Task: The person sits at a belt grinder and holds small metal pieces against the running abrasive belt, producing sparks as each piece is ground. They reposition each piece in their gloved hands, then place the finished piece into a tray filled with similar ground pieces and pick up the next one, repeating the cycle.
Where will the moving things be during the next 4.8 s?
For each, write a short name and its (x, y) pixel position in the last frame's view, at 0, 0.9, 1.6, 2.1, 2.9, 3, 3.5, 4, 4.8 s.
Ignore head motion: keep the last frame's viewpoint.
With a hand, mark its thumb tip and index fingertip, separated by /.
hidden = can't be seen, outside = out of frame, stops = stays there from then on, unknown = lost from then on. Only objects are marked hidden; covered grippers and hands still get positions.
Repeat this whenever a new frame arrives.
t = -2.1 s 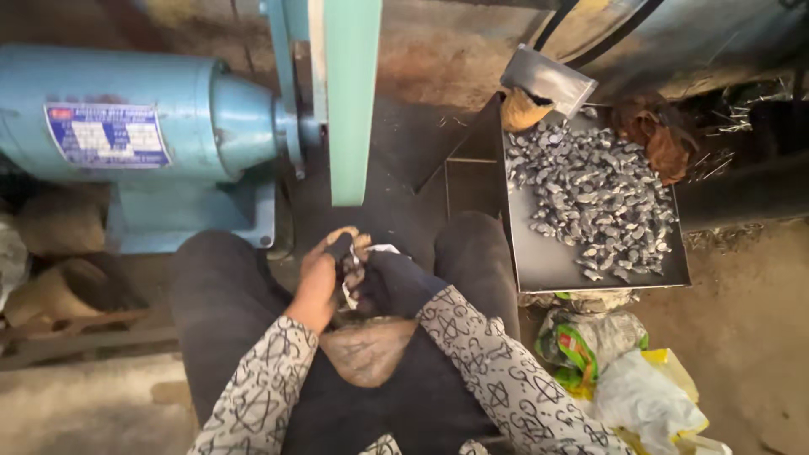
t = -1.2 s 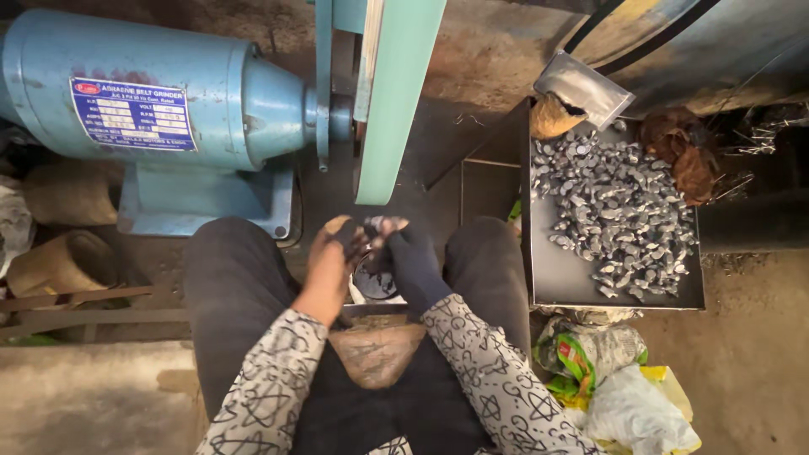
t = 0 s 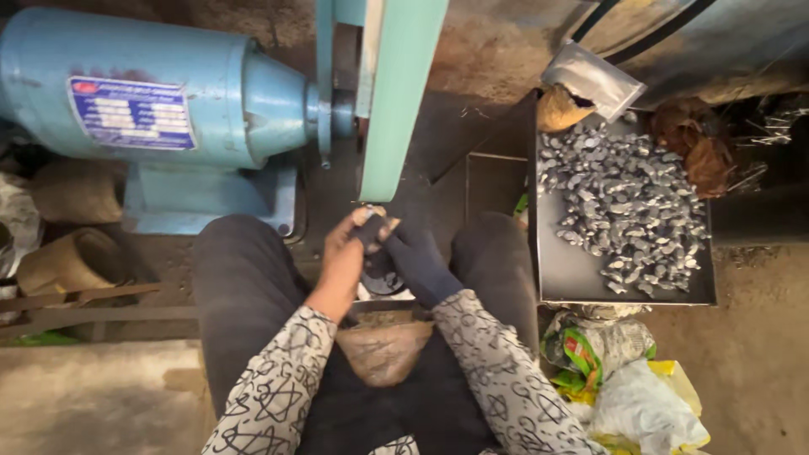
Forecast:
small metal piece: hidden hidden (381, 210) (384, 242) (385, 235) (386, 222) (382, 225) (398, 241) hidden
left hand: (375, 225)/(381, 211) (399, 294)/(411, 259) (370, 218)/(382, 206) (366, 232)/(376, 219) (374, 226)/(382, 214) (373, 221)/(383, 211) (386, 237)/(389, 214) (384, 263)/(394, 230) (362, 234)/(364, 222)
right hand: (385, 233)/(378, 238) (555, 240)/(557, 230) (385, 218)/(379, 222) (380, 246)/(381, 242) (383, 240)/(388, 223) (389, 219)/(389, 214) (394, 239)/(392, 240) (444, 240)/(442, 220) (373, 252)/(366, 263)

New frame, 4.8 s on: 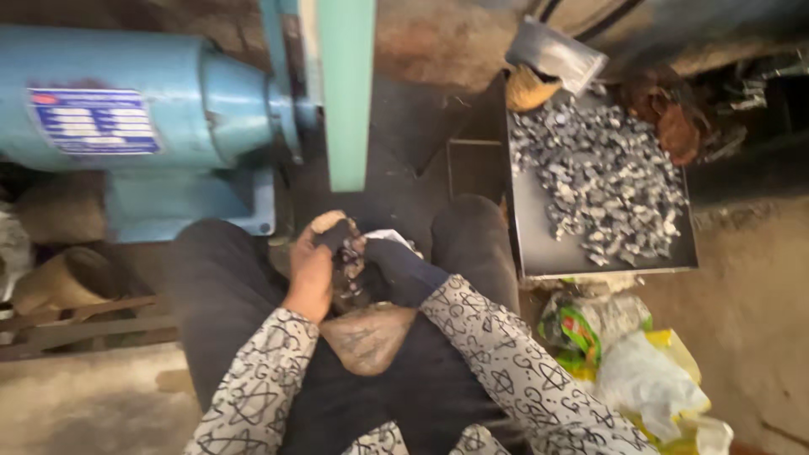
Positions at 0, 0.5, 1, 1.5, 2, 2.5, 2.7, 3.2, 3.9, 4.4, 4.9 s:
small metal piece: (349, 246) (358, 201) (352, 235) (374, 224) (368, 193) (360, 204) (361, 203) hidden hidden hidden hidden
small metal piece: hidden hidden hidden hidden hidden hidden hidden hidden (345, 234) (358, 201) (359, 217)
left hand: (342, 227)/(343, 215) (348, 208)/(362, 192) (346, 217)/(349, 201) (365, 219)/(370, 205) (357, 203)/(369, 194) (357, 212)/(366, 202) (352, 232)/(362, 205) (377, 292)/(387, 255) (337, 228)/(343, 206) (347, 211)/(362, 204) (348, 227)/(357, 213)
right hand: (354, 243)/(349, 255) (363, 204)/(353, 214) (365, 218)/(361, 222) (378, 216)/(369, 227) (381, 186)/(375, 192) (365, 220)/(363, 225) (366, 229)/(365, 227) (524, 201)/(527, 189) (357, 234)/(351, 248) (366, 206)/(358, 214) (364, 233)/(362, 222)

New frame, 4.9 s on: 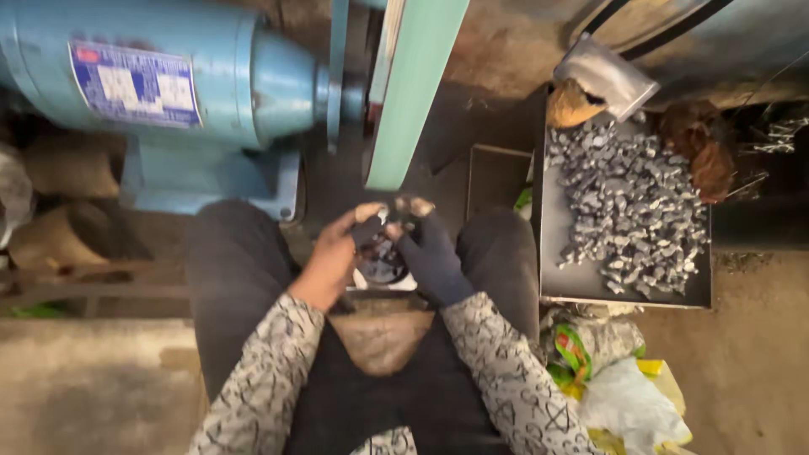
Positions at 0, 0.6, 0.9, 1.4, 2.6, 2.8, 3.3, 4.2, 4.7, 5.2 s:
small metal piece: (384, 216) (408, 200) (390, 226) (408, 208) hidden hidden hidden hidden hidden hidden
small metal piece: hidden hidden hidden hidden hidden hidden (396, 225) (380, 206) (397, 193) (387, 225)
left hand: (372, 224)/(382, 211) (396, 219)/(404, 200) (379, 213)/(388, 205) (393, 222)/(404, 199) (390, 280)/(403, 250) (391, 279)/(405, 246) (387, 233)/(390, 201) (371, 212)/(384, 203) (389, 229)/(399, 200) (377, 210)/(385, 204)
right hand: (389, 233)/(388, 222) (415, 202)/(403, 209) (392, 231)/(392, 224) (415, 208)/(411, 205) (539, 201)/(547, 188) (545, 221)/(562, 213) (394, 224)/(393, 223) (389, 214)/(387, 216) (404, 197)/(398, 202) (389, 229)/(392, 222)

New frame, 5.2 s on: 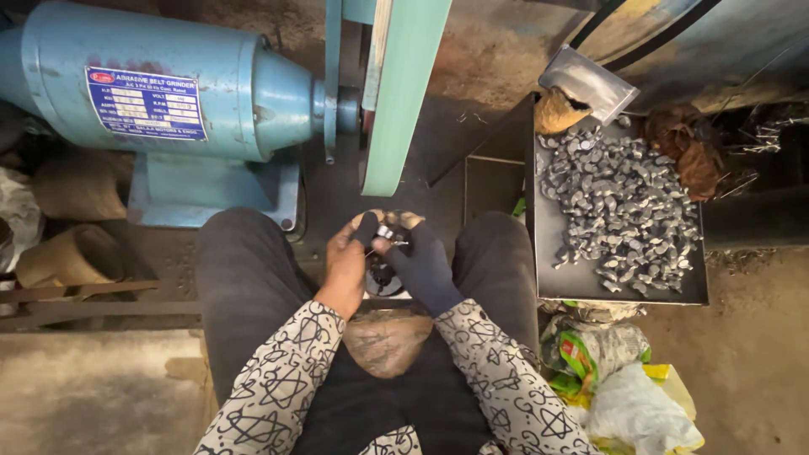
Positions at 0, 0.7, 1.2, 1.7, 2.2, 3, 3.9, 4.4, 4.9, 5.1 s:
small metal piece: (384, 233) (384, 224) (388, 218) (425, 283) hidden hidden hidden hidden hidden hidden
small metal piece: hidden hidden hidden hidden (399, 225) (381, 208) (396, 222) (393, 197) (379, 214) (382, 206)
left hand: (374, 219)/(382, 212) (379, 237)/(384, 207) (375, 249)/(384, 219) (445, 305)/(453, 289) (386, 246)/(387, 206) (371, 213)/(384, 202) (388, 227)/(397, 209) (373, 215)/(386, 207) (378, 228)/(386, 214) (375, 219)/(385, 211)
right hand: (386, 236)/(389, 230) (391, 235)/(386, 241) (407, 241)/(407, 234) (533, 219)/(537, 218) (416, 221)/(410, 215) (385, 209)/(375, 220) (405, 219)/(395, 225) (399, 207)/(394, 208) (388, 233)/(381, 241) (384, 225)/(379, 233)

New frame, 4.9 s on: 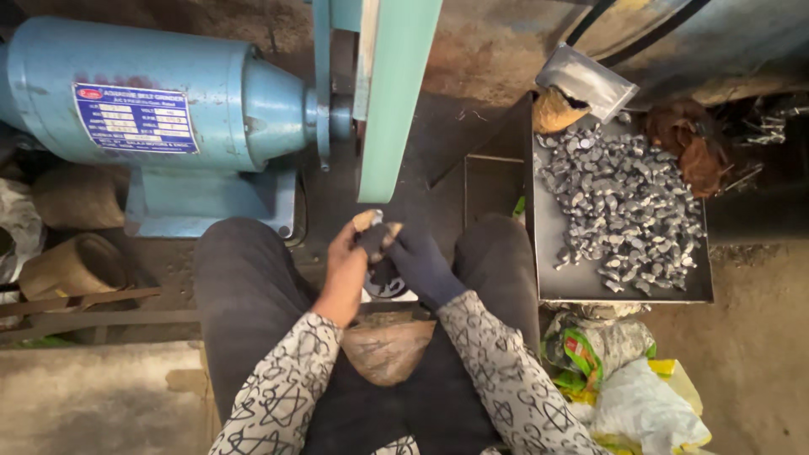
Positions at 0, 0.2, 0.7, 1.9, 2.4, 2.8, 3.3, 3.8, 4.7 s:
small metal piece: hidden hidden hidden (368, 249) (377, 213) (373, 247) (390, 209) (386, 236) (403, 208)
left hand: (376, 233)/(384, 218) (373, 223)/(383, 215) (416, 321)/(429, 272) (359, 230)/(365, 221) (369, 216)/(383, 209) (361, 239)/(362, 213) (376, 233)/(385, 214) (378, 232)/(383, 222) (387, 230)/(396, 211)
right hand: (387, 237)/(379, 245) (382, 229)/(378, 237) (527, 183)/(533, 168) (373, 260)/(367, 266) (385, 214)/(378, 225) (374, 251)/(372, 240) (398, 216)/(392, 217) (396, 237)/(387, 246) (414, 210)/(405, 215)

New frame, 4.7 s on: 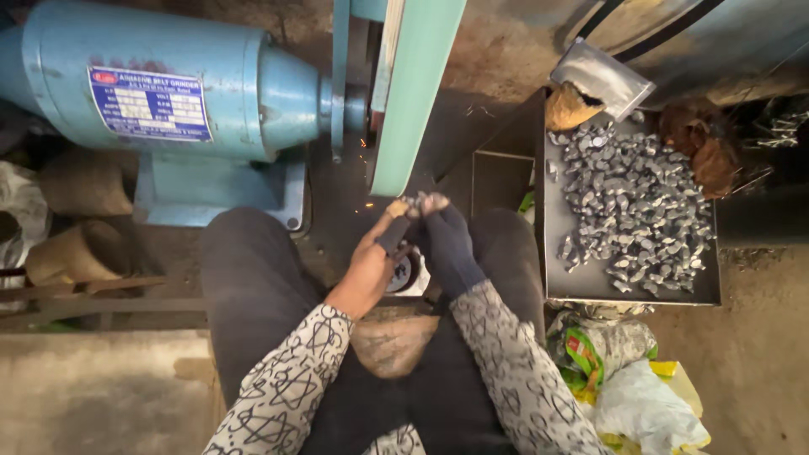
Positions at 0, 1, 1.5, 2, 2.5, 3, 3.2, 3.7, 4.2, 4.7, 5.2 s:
small metal piece: (412, 202) (387, 286) hidden hidden hidden hidden hidden hidden hidden hidden hidden
small metal piece: hidden hidden (424, 211) (379, 241) (387, 206) (389, 216) (403, 201) (390, 230) (398, 217) (389, 209) hidden
left hand: (395, 225)/(405, 205) (397, 298)/(409, 259) (399, 240)/(401, 217) (373, 223)/(378, 213) (382, 207)/(398, 202) (378, 222)/(380, 205) (400, 229)/(407, 202) (377, 215)/(387, 209) (395, 233)/(401, 208) (378, 233)/(387, 209) (396, 287)/(410, 252)
right hand: (423, 205)/(414, 209) (530, 236)/(540, 219) (436, 218)/(440, 219) (388, 236)/(379, 245) (392, 208)/(384, 220) (400, 213)/(394, 217) (413, 202)/(405, 203) (392, 234)/(394, 224) (410, 228)/(405, 230) (391, 229)/(394, 227) (564, 232)/(584, 233)

